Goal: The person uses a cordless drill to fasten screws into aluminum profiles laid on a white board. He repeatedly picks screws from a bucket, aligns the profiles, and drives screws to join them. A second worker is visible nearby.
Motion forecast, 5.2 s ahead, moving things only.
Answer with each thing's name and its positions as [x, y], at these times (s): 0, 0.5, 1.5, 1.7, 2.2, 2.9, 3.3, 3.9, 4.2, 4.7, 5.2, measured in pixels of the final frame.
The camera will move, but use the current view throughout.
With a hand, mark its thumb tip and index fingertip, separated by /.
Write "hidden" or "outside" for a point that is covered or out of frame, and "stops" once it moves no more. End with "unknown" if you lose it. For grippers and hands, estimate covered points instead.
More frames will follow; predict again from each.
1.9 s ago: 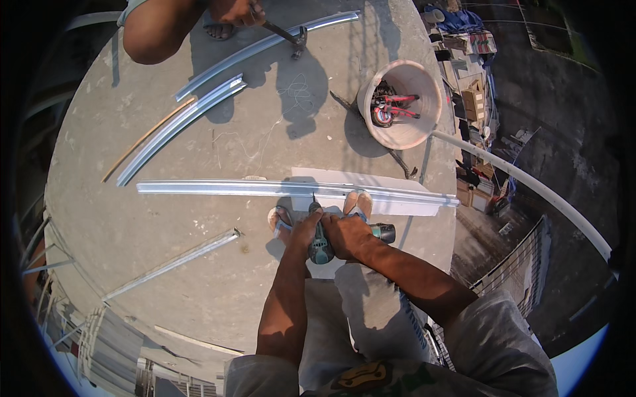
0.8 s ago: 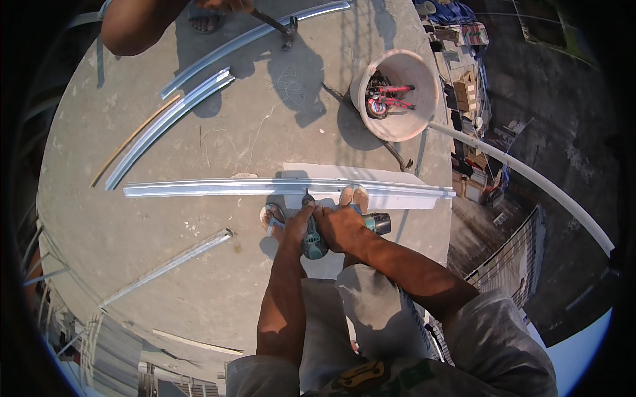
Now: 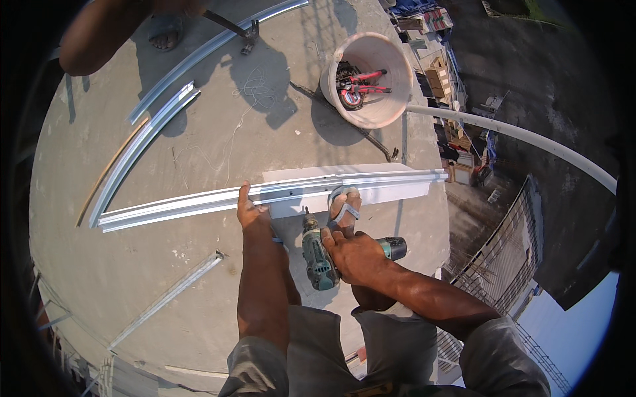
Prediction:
teal cordless drill: [319, 260] [407, 252] [398, 324] [393, 306] [434, 228] [404, 250] [365, 226] [348, 165] [355, 156] [343, 159] [353, 154]
long joined aluminum profile: [283, 193] [278, 193] hidden hidden hidden hidden hidden hidden outside [349, 3] outside
left hand: [244, 178]/[247, 180] [234, 195]/[239, 186] unknown
right hand: [344, 261]/[330, 230] [397, 269]/[404, 243] [388, 325]/[391, 313] [381, 311]/[383, 301] [415, 247]/[411, 236] [389, 271]/[385, 263] [346, 248]/[349, 236] [339, 173]/[344, 175] [339, 156]/[342, 159] [329, 154]/[341, 157] [328, 150]/[345, 158]

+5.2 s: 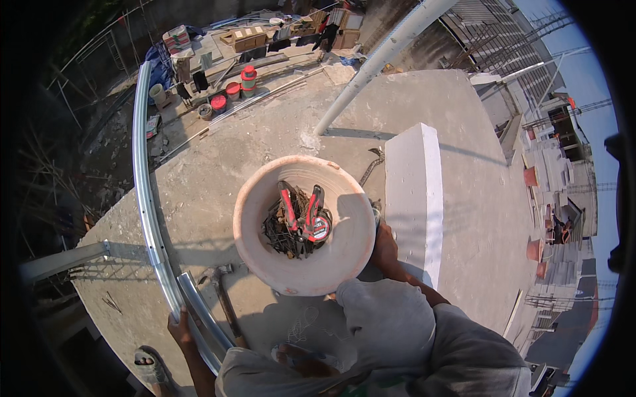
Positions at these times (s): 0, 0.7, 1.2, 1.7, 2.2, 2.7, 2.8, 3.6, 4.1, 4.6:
teal cordless drill: [377, 218] hidden hidden [366, 269] stops
long joined aluminum profile: [149, 223] [146, 237] [149, 248] [135, 268] [145, 273] [149, 290] [148, 288] [152, 298] [154, 302] [143, 270]
white rectangular board: [413, 198] [418, 190] [432, 187] [400, 207] stops
left hand: [181, 307]/[182, 309] [183, 329]/[183, 315] [182, 315]/[176, 321] [179, 326]/[181, 331] [189, 337]/[183, 342] [214, 379]/[200, 381] [208, 372]/[193, 363] [218, 391]/[208, 390] [233, 392]/[228, 395] [214, 366]/[209, 369]
right hand: [365, 242]/[377, 222] [424, 239]/[441, 226] [452, 233]/[461, 216] [401, 135]/[401, 111] [294, 215]/[291, 211] [280, 214]/[281, 212] [280, 214]/[283, 213] [279, 220]/[280, 214] [288, 218]/[288, 211] [286, 218]/[283, 213]

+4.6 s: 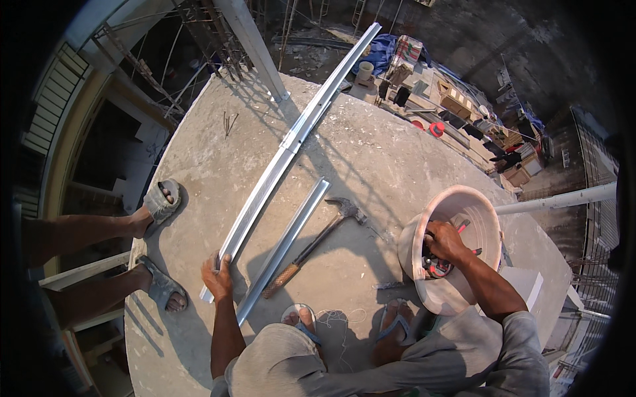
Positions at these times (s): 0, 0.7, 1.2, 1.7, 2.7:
thin metal nail: hidden hidden [435, 193] [408, 205] hidden
left hand: [226, 257]/[218, 253] [245, 317]/[232, 309] [276, 327]/[264, 319] [267, 332]/[253, 324] [248, 317]/[233, 311]
right hand: [426, 238]/[428, 233] [480, 188]/[480, 191] [443, 180]/[437, 180] [421, 192]/[414, 192] [431, 230]/[426, 224]

